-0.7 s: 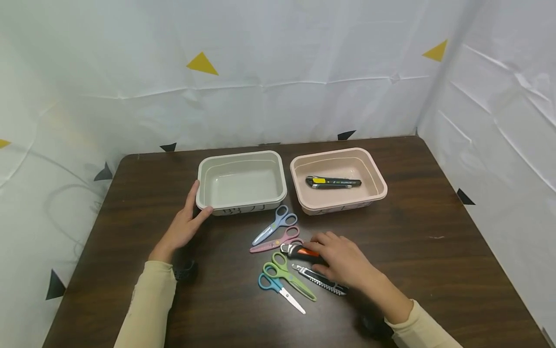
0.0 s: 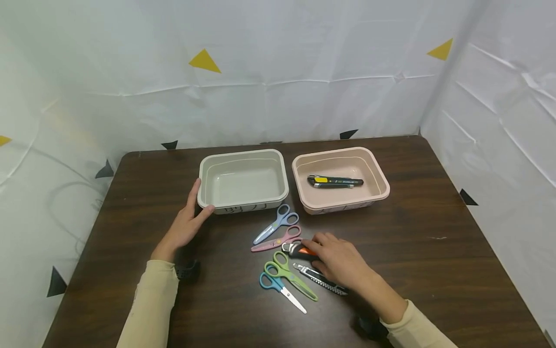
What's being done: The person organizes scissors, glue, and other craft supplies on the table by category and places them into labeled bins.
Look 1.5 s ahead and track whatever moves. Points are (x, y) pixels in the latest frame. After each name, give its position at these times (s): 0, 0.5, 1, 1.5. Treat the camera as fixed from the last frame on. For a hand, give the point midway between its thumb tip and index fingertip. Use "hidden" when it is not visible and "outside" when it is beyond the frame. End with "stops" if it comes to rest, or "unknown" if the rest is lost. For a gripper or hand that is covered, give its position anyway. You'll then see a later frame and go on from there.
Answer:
black and orange utility knife: (311, 252) (313, 256) (313, 260) (323, 229)
right hand: (307, 249) (310, 252) (312, 254) (322, 228)

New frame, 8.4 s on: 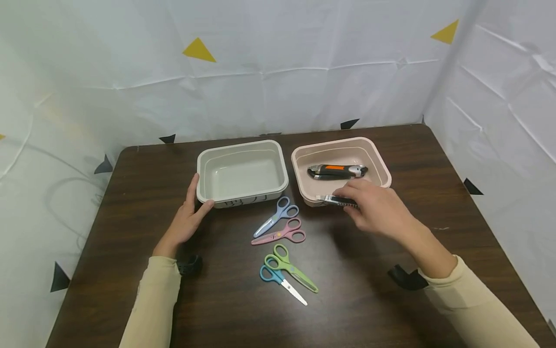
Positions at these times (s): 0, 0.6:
silver and black utility knife: (346, 202) (339, 173)
right hand: (339, 200) (339, 171)

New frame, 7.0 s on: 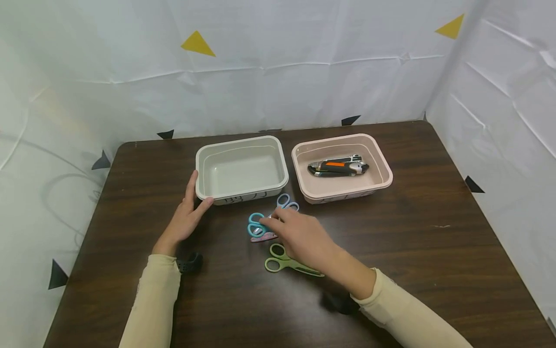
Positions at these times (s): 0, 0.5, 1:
teal-handled scissors: (271, 225) (265, 191) (260, 185)
right hand: (272, 223) (270, 193) (266, 185)

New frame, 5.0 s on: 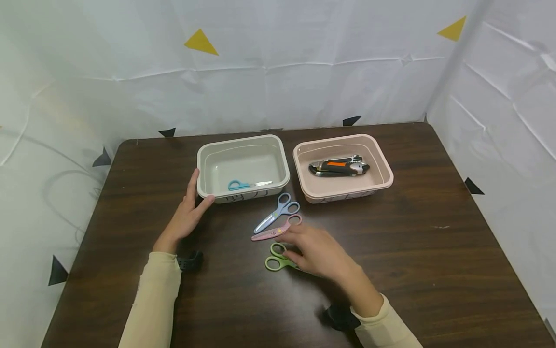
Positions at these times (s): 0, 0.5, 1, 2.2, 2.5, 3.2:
green scissors: (289, 262) (292, 262) (292, 262) (293, 266) (287, 267) (268, 199)
right hand: (282, 245) (287, 257) (292, 258) (295, 261) (290, 262) (274, 196)

